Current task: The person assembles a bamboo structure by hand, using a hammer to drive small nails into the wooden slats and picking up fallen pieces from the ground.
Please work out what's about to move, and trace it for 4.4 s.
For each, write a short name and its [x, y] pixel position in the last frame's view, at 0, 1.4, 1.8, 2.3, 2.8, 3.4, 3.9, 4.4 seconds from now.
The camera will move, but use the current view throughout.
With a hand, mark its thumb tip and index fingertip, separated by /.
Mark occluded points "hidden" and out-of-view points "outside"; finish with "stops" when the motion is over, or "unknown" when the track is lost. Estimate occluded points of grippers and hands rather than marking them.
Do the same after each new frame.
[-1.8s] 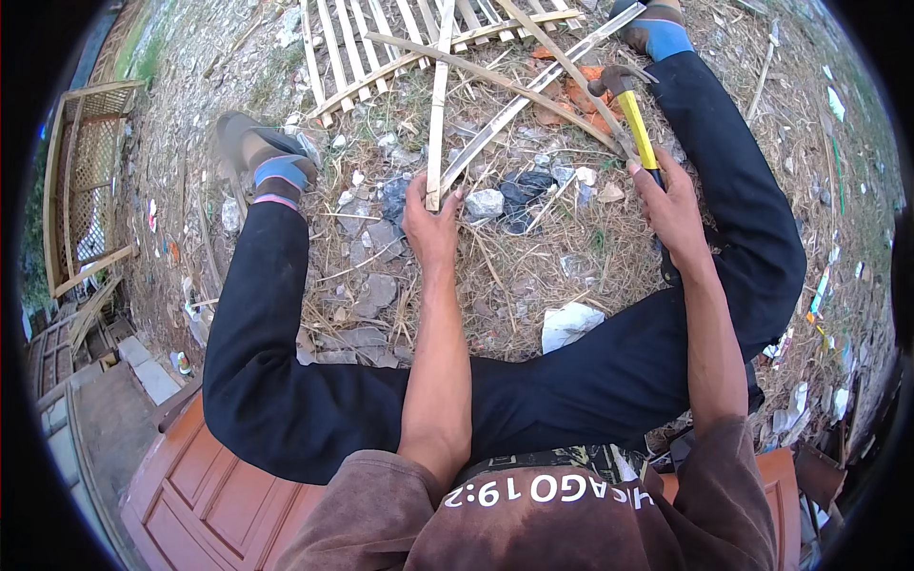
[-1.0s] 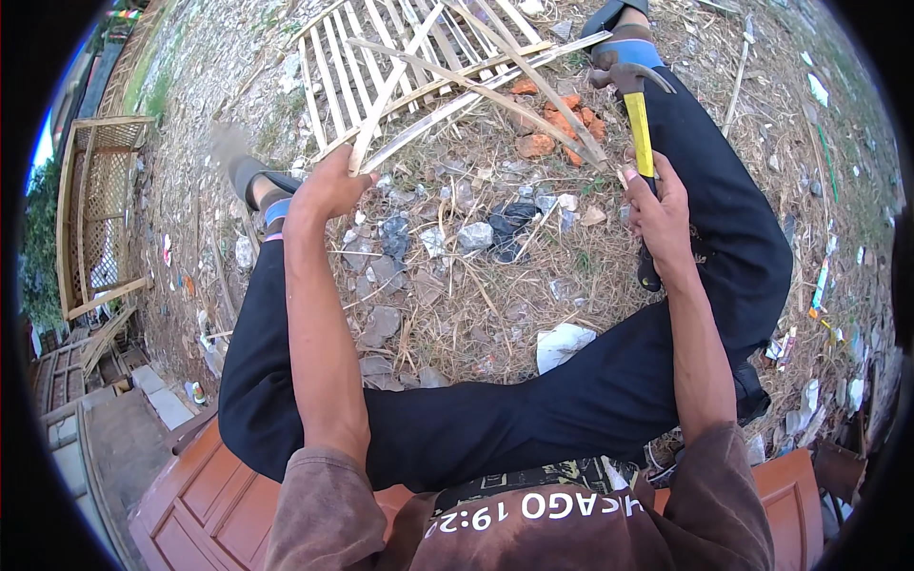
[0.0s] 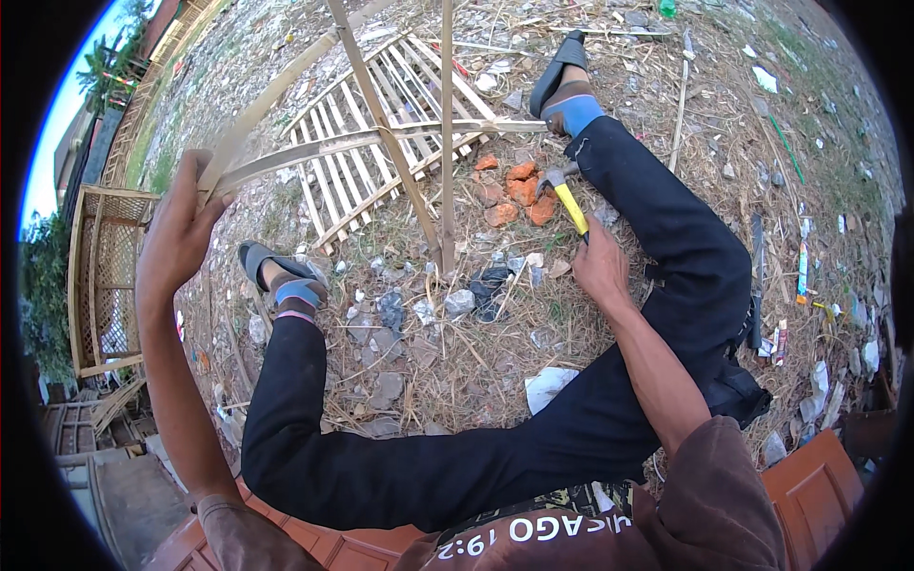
star-shaped frame of crossed bamboo slats: [368, 100] [373, 149] [371, 153] [382, 168] [402, 163] [411, 157] [402, 164] [395, 187]
left hand: [221, 195]/[208, 160] [284, 259]/[269, 235] [284, 261]/[269, 242] [317, 277]/[302, 258] [344, 288]/[323, 254] [350, 277]/[349, 253] [423, 209]/[420, 196] [302, 147]/[299, 143]
right hand: [585, 249]/[592, 219] [444, 235]/[448, 222] [465, 258]/[468, 268] [483, 267]/[488, 276] [505, 261]/[506, 266] [504, 261]/[502, 262] [498, 284]/[498, 286] [496, 290]/[494, 290]

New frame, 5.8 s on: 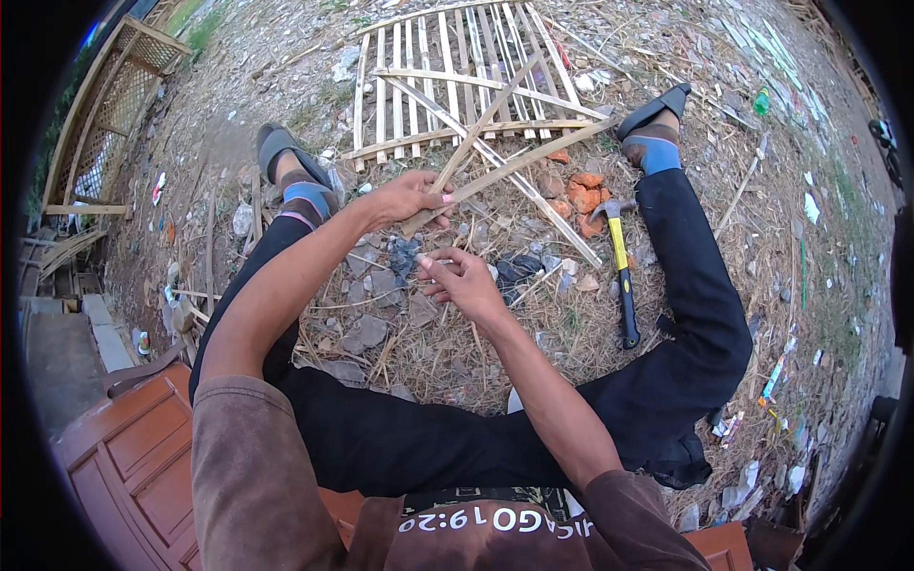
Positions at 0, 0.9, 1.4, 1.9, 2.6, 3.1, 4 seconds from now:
yellow and black claw hammer: [623, 267] [623, 267] [623, 267] [623, 267] [623, 267] [625, 266] [607, 211]
star-shaped frame of crossed bamboo slats: [486, 128] [441, 132] [436, 153] [451, 153] [439, 168] [458, 155] [459, 159]
left hand: [452, 196]/[454, 192] [375, 181]/[385, 172] [386, 202]/[386, 193] [405, 215]/[388, 196] [484, 295]/[506, 262] [504, 302]/[517, 289] [486, 307]/[499, 277]
right hand: [425, 258]/[427, 261] [499, 292]/[496, 273] [491, 292]/[492, 286] [495, 293]/[503, 293] [508, 295]/[506, 286] [620, 291]/[641, 273] [594, 202]/[600, 194]

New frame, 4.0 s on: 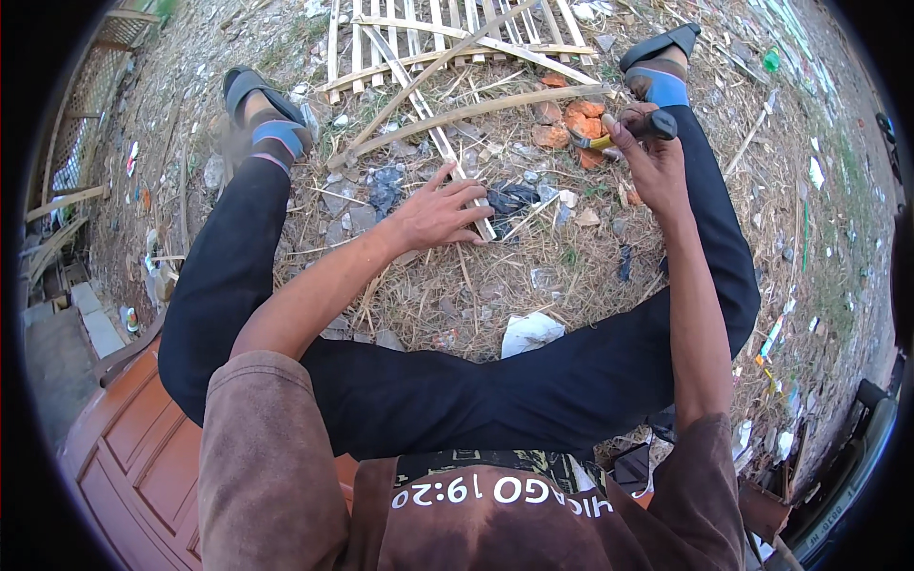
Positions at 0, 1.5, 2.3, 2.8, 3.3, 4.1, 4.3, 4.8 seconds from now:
yellow and black claw hammer: [617, 138] [570, 222] [532, 207] [529, 207] [531, 218] [540, 240] stops
light grey stone: hidden [489, 203] [524, 276] [521, 272] [511, 262] stops
left hand: [478, 243]/[491, 210] [504, 215]/[488, 193] [530, 295]/[514, 285] [532, 288]/[510, 266] [520, 275]/[496, 254] [499, 277]/[481, 203] [491, 272]/[461, 194] [454, 242]/[452, 213]
right hand: [601, 129]/[607, 122] [563, 169]/[560, 183] [493, 129]/[498, 150] [497, 131]/[508, 140] [524, 153]/[526, 158] [547, 186]/[542, 194] [563, 195]/[556, 211] [566, 185]/[564, 220]

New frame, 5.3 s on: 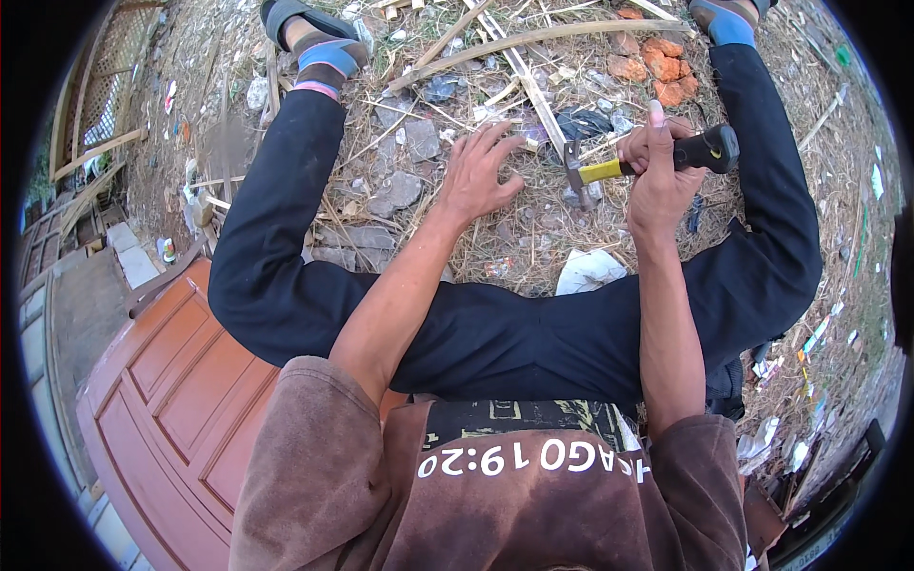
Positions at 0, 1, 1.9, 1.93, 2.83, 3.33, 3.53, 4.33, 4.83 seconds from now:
yellow and black claw hammer: [626, 166] [607, 133] [683, 169] [679, 176] [642, 201] [669, 107] [726, 138] [744, 168] [699, 163]
light grey stone: [581, 194] [581, 194] [581, 194] [581, 194] [614, 128] [629, 96] [632, 85] [613, 133] [613, 133]
small metal nail: hidden hidden [505, 146] [512, 148] [579, 91] [615, 64] [621, 80] [620, 69] [619, 63]
left hand: [512, 171]/[520, 139] [521, 163]/[527, 149] [506, 161]/[502, 152] [505, 158]/[501, 150] [634, 8]/[621, 5] [606, 67]/[605, 60] [614, 88]/[616, 80] [609, 105]/[598, 98] [617, 70]/[613, 62]
right hand: [653, 113]/[646, 129] [587, 43]/[598, 67] [633, 111]/[644, 126] [622, 129]/[631, 139] [593, 187]/[596, 166] [639, 102]/[653, 92] [692, 74]/[694, 79] [730, 100]/[724, 108] [662, 99]/[671, 102]

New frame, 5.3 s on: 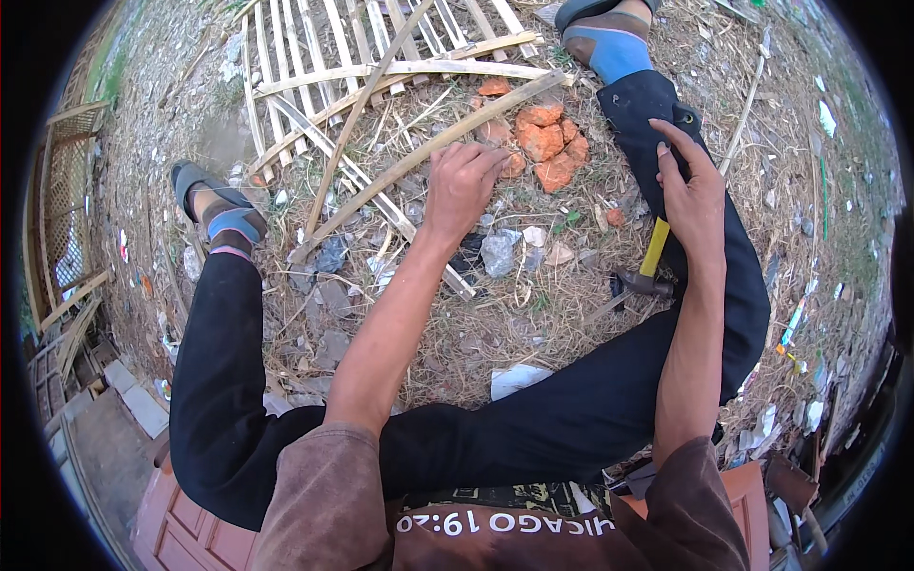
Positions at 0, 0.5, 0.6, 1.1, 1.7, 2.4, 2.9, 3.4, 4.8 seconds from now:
yellow and black claw hammer: [664, 220] [676, 205] [678, 214] [718, 246] [747, 302] [561, 208] [585, 203] [578, 201] [548, 197]
star-shaped frame of crossed bamboo slats: [378, 126] [378, 126] [378, 126] [378, 126] [378, 126] [378, 126] [365, 127] [351, 97] [355, 108]
left hand: [502, 165]/[503, 155] [501, 149]/[498, 141] [487, 143]/[484, 135] [483, 144]/[484, 135] [482, 139]/[479, 132] [487, 149]/[490, 138] [463, 131]/[472, 118] [452, 82]/[459, 73] [484, 142]/[481, 131]
right hand: [668, 155]/[655, 128] [689, 173]/[672, 153] [697, 180]/[684, 160] [783, 244]/[786, 224] [804, 309]/[831, 292] [566, 278]/[549, 267] [576, 268]/[562, 262] [571, 268]/[558, 264] [549, 244]/[559, 230]

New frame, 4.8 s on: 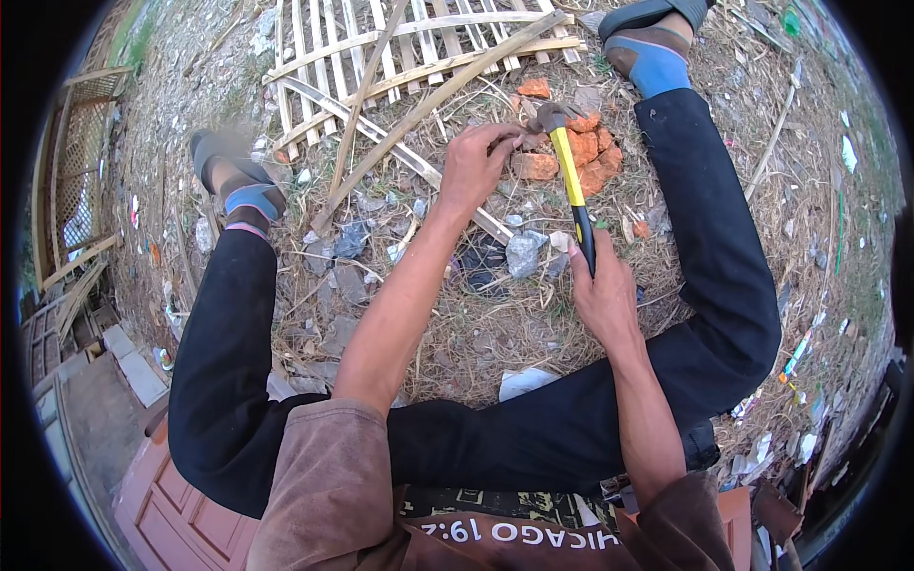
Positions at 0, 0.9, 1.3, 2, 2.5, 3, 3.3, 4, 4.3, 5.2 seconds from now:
yellow and black claw hammer: [577, 203] [578, 202] [593, 200] [586, 203] [601, 207] [576, 209] [574, 216] [582, 205] [593, 204] [573, 205]

